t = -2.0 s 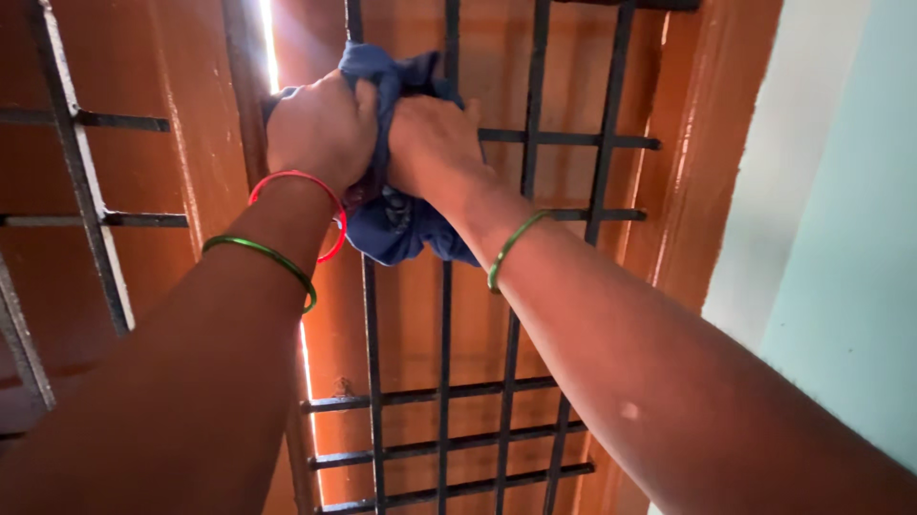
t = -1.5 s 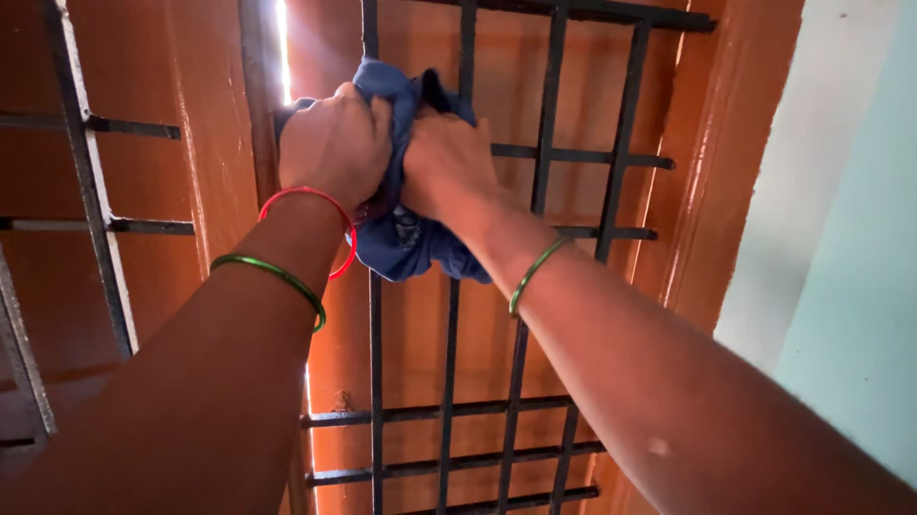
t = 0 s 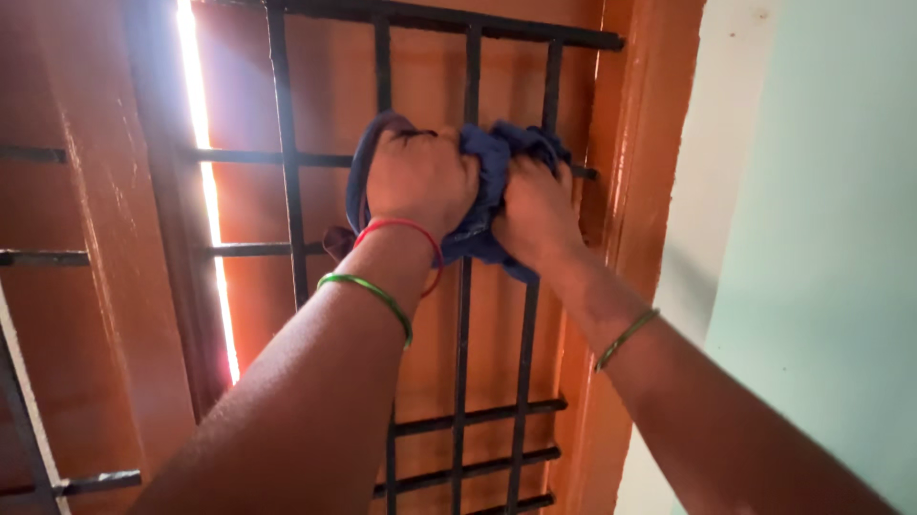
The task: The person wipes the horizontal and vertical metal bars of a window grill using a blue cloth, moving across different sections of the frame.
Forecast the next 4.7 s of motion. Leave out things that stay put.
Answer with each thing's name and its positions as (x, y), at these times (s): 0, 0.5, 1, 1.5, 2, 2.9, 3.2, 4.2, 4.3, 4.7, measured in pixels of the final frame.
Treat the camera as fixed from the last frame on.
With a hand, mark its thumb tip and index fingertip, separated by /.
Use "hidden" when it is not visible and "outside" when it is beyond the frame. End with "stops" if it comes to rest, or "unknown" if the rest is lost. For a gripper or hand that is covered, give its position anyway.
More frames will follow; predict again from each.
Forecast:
blue cloth: (481, 189) (482, 195) (537, 196) (548, 201) (548, 209) (306, 297) (307, 327) (312, 320) (314, 319) (392, 308)
left hand: (468, 151)/(447, 154) (465, 146)/(451, 147) (503, 145)/(507, 115) (524, 157)/(512, 141) (523, 161)/(524, 140) (275, 229)/(265, 212) (280, 223)/(274, 233) (271, 255)/(268, 252) (269, 276)/(266, 243) (359, 263)/(360, 219)
right hand: (494, 206)/(480, 172) (518, 198)/(507, 178) (547, 191)/(575, 133) (564, 205)/(559, 175) (562, 205)/(566, 179) (338, 318)/(336, 260) (320, 294)/(334, 271) (351, 294)/(312, 253) (347, 307)/(313, 270) (428, 300)/(415, 244)

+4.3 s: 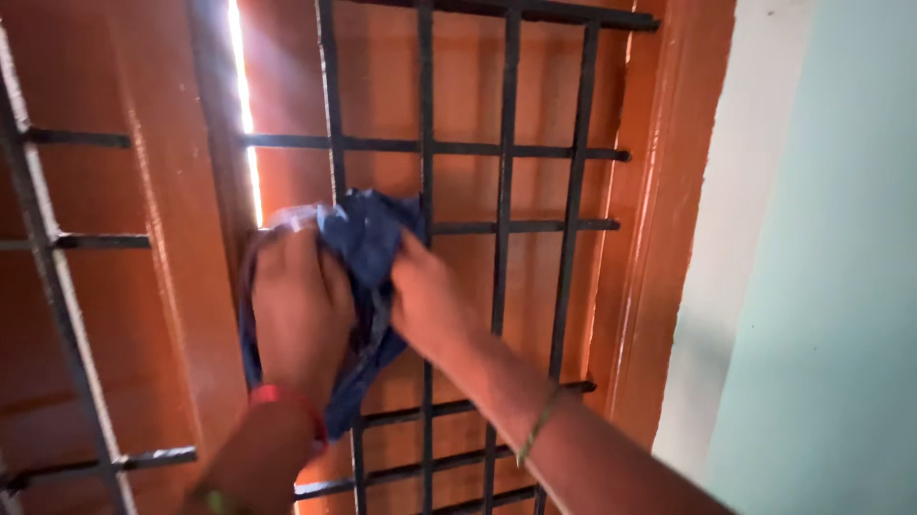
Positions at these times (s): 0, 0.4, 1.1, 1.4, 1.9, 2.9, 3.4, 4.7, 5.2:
blue cloth: (364, 293) (438, 283) (443, 290) (445, 280) (524, 254) (516, 269) (503, 360) (362, 470) (366, 474)
left hand: (324, 252)/(320, 219) (406, 240)/(405, 197) (418, 212)/(405, 214) (415, 206)/(408, 204) (471, 226)/(481, 176) (497, 226)/(486, 204) (484, 350)/(480, 294) (341, 430)/(344, 398) (343, 417)/(339, 403)
right hand: (393, 283)/(360, 248) (472, 276)/(459, 221) (468, 290)/(462, 235) (452, 245)/(454, 210) (542, 241)/(582, 178) (526, 248)/(517, 205) (483, 365)/(482, 323) (394, 464)/(371, 428) (397, 439)/(380, 416)

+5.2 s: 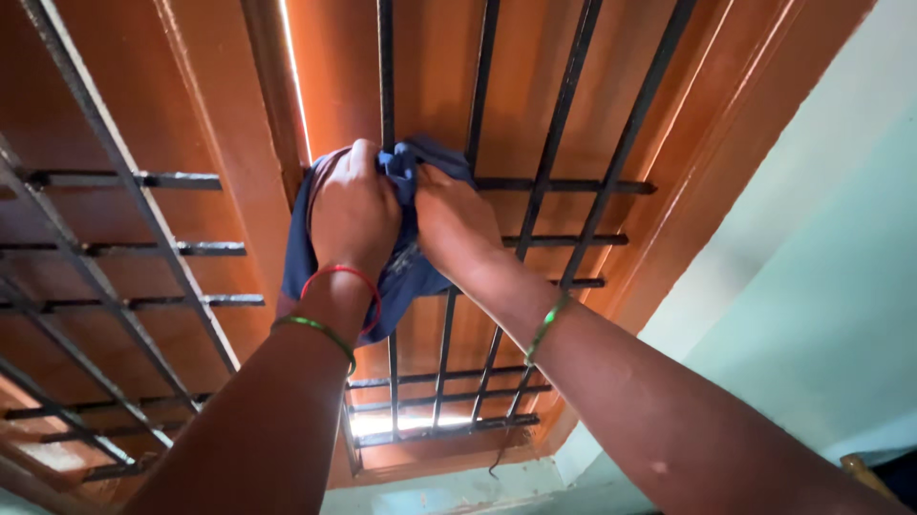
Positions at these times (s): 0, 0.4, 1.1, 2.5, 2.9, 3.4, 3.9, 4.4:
blue cloth: (401, 236) (402, 241) (401, 238) (484, 232) (474, 235) (477, 231) (479, 234) (522, 237)
left hand: (379, 174)/(375, 159) (380, 173)/(375, 159) (375, 185)/(378, 154) (460, 188)/(457, 139) (456, 180)/(452, 171) (455, 173)/(451, 171) (454, 175)/(453, 162) (475, 206)/(483, 156)
right hand: (435, 209)/(417, 184) (413, 193)/(408, 181) (433, 219)/(416, 188) (501, 247)/(508, 169) (480, 221)/(488, 182) (477, 220)/(488, 182) (499, 213)/(489, 179) (587, 251)/(569, 183)

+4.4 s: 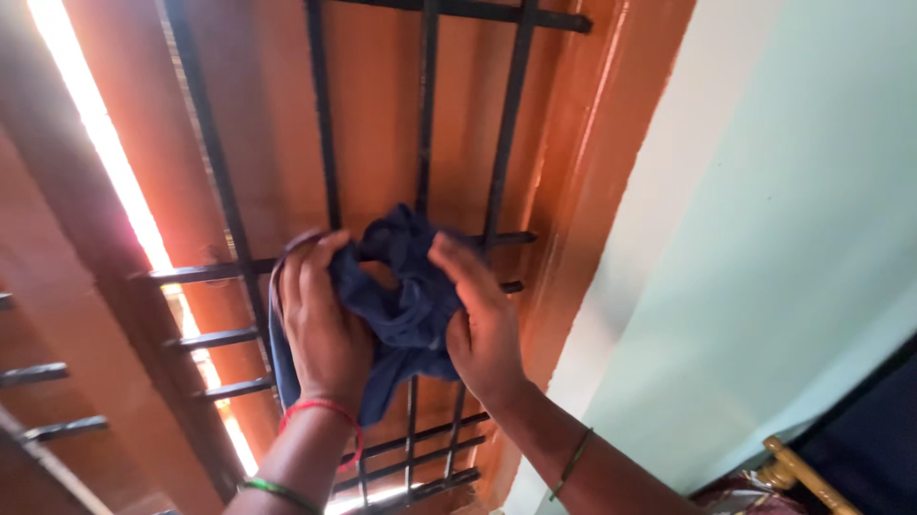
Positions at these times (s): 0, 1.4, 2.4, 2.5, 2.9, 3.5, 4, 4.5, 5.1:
blue cloth: (394, 308) (435, 292) (274, 367) (281, 377) (285, 379) (287, 368) (283, 368) (361, 353) (368, 362)
left hand: (341, 281)/(339, 230) (405, 245)/(407, 226) (253, 352)/(242, 311) (251, 325)/(245, 300) (247, 326)/(252, 304) (254, 323)/(252, 308) (243, 344)/(242, 318) (327, 335)/(318, 291) (341, 312)/(334, 297)
right hand: (466, 310)/(434, 246) (441, 268)/(440, 237) (274, 345)/(285, 299) (280, 332)/(277, 305) (318, 360)/(285, 320) (321, 355)/(300, 301) (302, 388)/(285, 334) (358, 363)/(367, 299) (394, 339)/(361, 295)

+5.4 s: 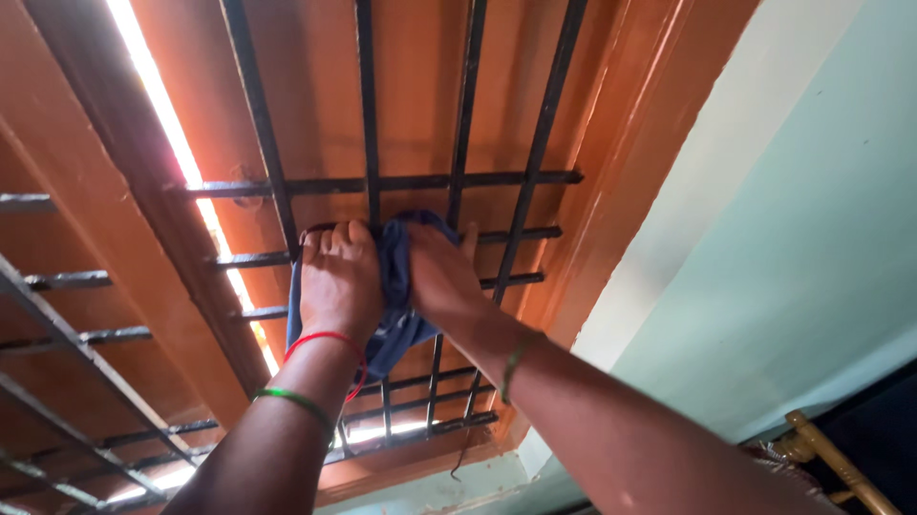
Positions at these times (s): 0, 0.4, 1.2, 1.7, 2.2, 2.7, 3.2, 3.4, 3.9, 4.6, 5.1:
blue cloth: (394, 289) (408, 304) (458, 290) (461, 290) (461, 288) (357, 315) (326, 330) (324, 329) (322, 322) (326, 328) (320, 371)
left hand: (357, 263)/(359, 239) (364, 297)/(367, 240) (431, 259)/(429, 236) (436, 253)/(433, 233) (433, 260)/(432, 223) (276, 309)/(237, 273) (300, 308)/(302, 292) (302, 301)/(307, 294) (301, 303)/(301, 267) (299, 300)/(304, 280) (282, 359)/(290, 323)
right hand: (401, 269)/(387, 235) (433, 315)/(428, 278) (474, 281)/(472, 232) (483, 286)/(483, 238) (463, 271)/(464, 223) (384, 302)/(393, 277) (330, 338)/(332, 297) (337, 329)/(331, 288) (328, 328)/(326, 278) (343, 324)/(342, 300) (359, 395)/(345, 377)

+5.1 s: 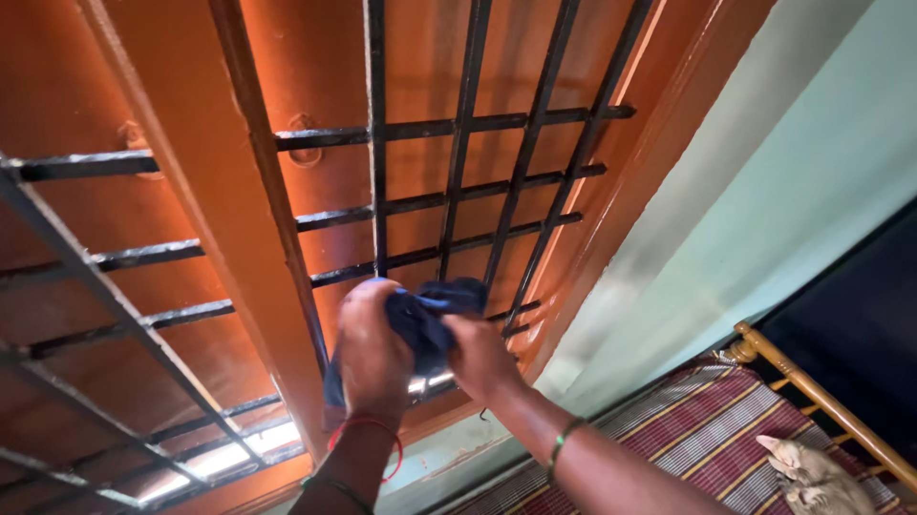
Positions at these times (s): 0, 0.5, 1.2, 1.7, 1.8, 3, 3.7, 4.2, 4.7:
blue cloth: (413, 326) (455, 273) (456, 269) (466, 275) (478, 281) (505, 267) (580, 248) (548, 252) (550, 247)
left hand: (380, 317)/(387, 280) (429, 251)/(426, 243) (425, 256)/(420, 247) (432, 269)/(435, 232) (440, 271)/(437, 236) (491, 248)/(483, 226) (551, 242)/(545, 194) (532, 235)/(523, 214) (535, 230)/(524, 214)
right hand: (445, 345)/(426, 331) (456, 272)/(453, 244) (459, 270)/(454, 251) (474, 274)/(465, 248) (492, 280)/(482, 258) (507, 261)/(495, 230) (601, 249)/(596, 221) (543, 238)/(544, 218) (548, 249)/(550, 212)

